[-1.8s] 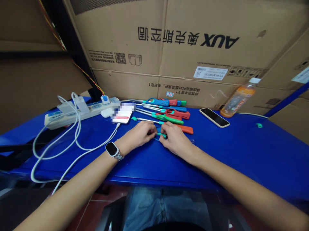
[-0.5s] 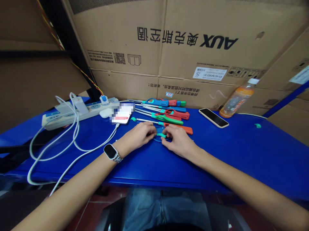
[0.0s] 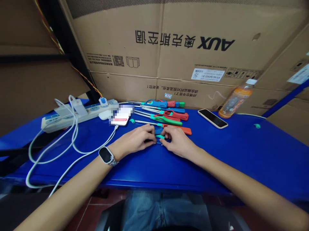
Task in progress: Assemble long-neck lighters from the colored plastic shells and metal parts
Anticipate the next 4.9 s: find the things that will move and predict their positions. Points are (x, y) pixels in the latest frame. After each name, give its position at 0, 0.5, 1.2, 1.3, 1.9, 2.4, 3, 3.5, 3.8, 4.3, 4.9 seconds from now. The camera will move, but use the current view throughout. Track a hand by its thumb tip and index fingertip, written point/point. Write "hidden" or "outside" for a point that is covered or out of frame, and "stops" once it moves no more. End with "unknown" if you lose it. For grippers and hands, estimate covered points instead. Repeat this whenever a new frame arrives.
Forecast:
blue plastic shell half: (158, 131) (158, 131) (158, 131) (158, 131) (158, 131) (158, 131) (158, 131) (153, 128) (166, 128) (173, 132) (165, 137)
left hand: (155, 142)/(157, 144) (156, 141)/(155, 147) (156, 140)/(154, 147) (156, 141)/(155, 147) (155, 141)/(155, 145) (155, 140)/(155, 145) (142, 128)/(142, 129) (141, 125)/(139, 127) (155, 122)/(154, 123) (159, 120)/(159, 121) (151, 139)/(150, 137)
right hand: (162, 140)/(162, 138) (161, 141)/(159, 137) (162, 139)/(164, 140) (162, 139)/(163, 140) (160, 137)/(160, 139) (160, 138)/(160, 141) (159, 130)/(156, 129) (160, 125)/(160, 127) (170, 123)/(171, 127) (171, 123)/(173, 141) (170, 141)/(167, 135)

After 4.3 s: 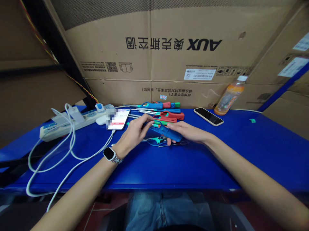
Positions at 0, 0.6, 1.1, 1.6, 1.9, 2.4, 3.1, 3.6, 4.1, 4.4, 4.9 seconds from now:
blue long-neck lighter body with metal tube: (158, 140) (158, 141) (158, 142) (157, 142) (158, 140) (154, 138) (156, 139) (160, 133) (164, 139) (160, 142) (171, 142)
blue plastic shell half: (167, 133) (160, 138) (160, 139) (160, 140) (159, 138) (155, 137) (156, 138) (160, 133) (165, 143) (159, 145) (173, 147)
small green collar cap: (128, 124) (128, 124) (128, 124) (128, 124) (128, 124) hidden hidden hidden (129, 124) (134, 126) (144, 109)
left hand: (153, 122)/(153, 122) (147, 141)/(146, 139) (146, 142)/(145, 141) (146, 142)/(145, 141) (146, 140)/(144, 138) (145, 142)/(146, 136) (144, 140)/(142, 138) (144, 125)/(142, 119) (127, 123)/(131, 120) (133, 128)/(136, 128) (145, 109)/(147, 109)
right hand: (165, 125)/(168, 142) (166, 142)/(163, 136) (164, 143)/(161, 137) (163, 144)/(161, 138) (163, 144)/(163, 137) (160, 141)/(157, 139) (172, 139)/(169, 136) (162, 136)/(164, 139) (154, 134)/(157, 131) (151, 136)/(146, 128) (159, 122)/(154, 127)

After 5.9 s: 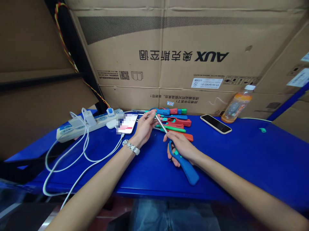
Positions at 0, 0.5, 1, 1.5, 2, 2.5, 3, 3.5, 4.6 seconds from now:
blue long-neck lighter body with metal tube: (181, 160) (179, 153) (180, 153) (181, 155) (178, 144) (173, 136) (172, 135) (169, 129) (158, 144)
blue plastic shell half: (185, 165) (182, 158) (183, 158) (183, 160) (181, 148) (173, 135) (173, 134) (171, 131) (163, 144)
small green collar cap: (155, 116) (167, 123) (172, 128) (173, 129) (168, 121) (165, 122) (166, 122) (154, 115) hidden
purple-handled screwdriver: (177, 153) (177, 153) (177, 153) (177, 153) (177, 153) (177, 153) (177, 153) (177, 153) (188, 151)
left hand: (155, 112)/(157, 111) (172, 119)/(171, 124) (175, 129)/(175, 132) (178, 133)/(177, 135) (171, 123)/(174, 123) (166, 113)/(173, 121) (168, 116)/(172, 125) (143, 105)/(134, 100) (162, 147)/(164, 139)
right hand: (165, 134)/(161, 138) (167, 127)/(166, 133) (175, 120)/(164, 139) (177, 118)/(162, 134) (168, 134)/(167, 128) (158, 134)/(164, 137) (155, 136)/(165, 136) (172, 124)/(168, 134) (179, 150)/(180, 152)

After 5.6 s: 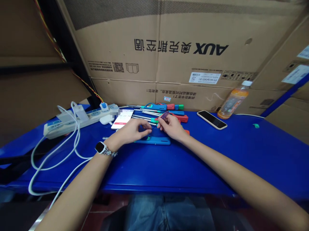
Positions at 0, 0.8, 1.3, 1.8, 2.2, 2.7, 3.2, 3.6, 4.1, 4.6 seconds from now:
purple-handled screwdriver: (163, 118) (179, 115) (181, 116) (178, 118) (178, 119) (175, 120) (172, 121) (169, 122) (169, 120) (172, 120)
left hand: (152, 131)/(151, 131) (158, 133)/(155, 131) (162, 130)/(160, 132) (162, 132)/(162, 134) (164, 143)/(166, 137) (164, 143)/(166, 136) (164, 143)/(166, 136) (178, 112)/(171, 112) (173, 111)/(175, 111) (174, 113)/(177, 113)
right hand: (157, 118)/(158, 122) (171, 114)/(172, 119) (174, 114)/(174, 119) (170, 116)/(170, 121) (170, 118)/(171, 121) (166, 121)/(168, 124) (164, 122)/(166, 125) (161, 123)/(165, 126) (166, 119)/(166, 124) (168, 121)/(164, 118)

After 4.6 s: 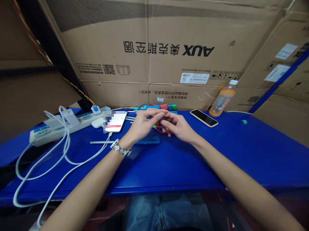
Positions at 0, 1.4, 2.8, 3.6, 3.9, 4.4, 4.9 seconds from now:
blue long-neck lighter body with metal tube: (145, 141) (154, 139) stops
blue plastic shell half: (149, 141) (157, 140) (155, 138) stops
purple-handled screwdriver: (161, 121) (171, 116) (164, 119) stops
left hand: (165, 114)/(168, 114) (161, 144)/(162, 138) stops
right hand: (159, 121)/(156, 119) (169, 113)/(172, 112) (159, 115)/(166, 114) (162, 109)/(162, 113) (158, 113)/(165, 115) (160, 113)/(164, 116) (162, 113)/(160, 116)

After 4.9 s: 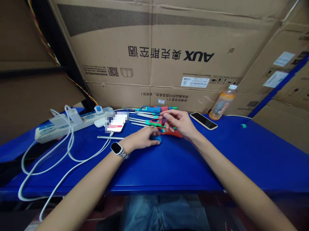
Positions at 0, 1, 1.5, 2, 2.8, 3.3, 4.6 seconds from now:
blue long-neck lighter body with metal tube: (153, 138) (153, 138) (153, 138) (152, 138) (153, 138) (153, 138) (173, 118)
blue plastic shell half: (155, 138) (155, 138) (155, 138) (155, 138) (155, 138) (155, 138) (175, 118)
purple-handled screwdriver: (164, 120) (163, 120) (163, 120) (163, 121) (163, 121) (162, 120) (162, 149)
left hand: (161, 143)/(160, 138) (161, 143)/(160, 138) (160, 143)/(160, 138) (161, 143)/(160, 139) (160, 143)/(160, 138) (160, 143)/(160, 138) (169, 122)/(175, 115)
right hand: (163, 114)/(161, 117) (157, 114)/(167, 116) (158, 115)/(166, 118) (162, 116)/(160, 118) (158, 116)/(165, 118) (158, 120)/(164, 120) (172, 120)/(168, 114)

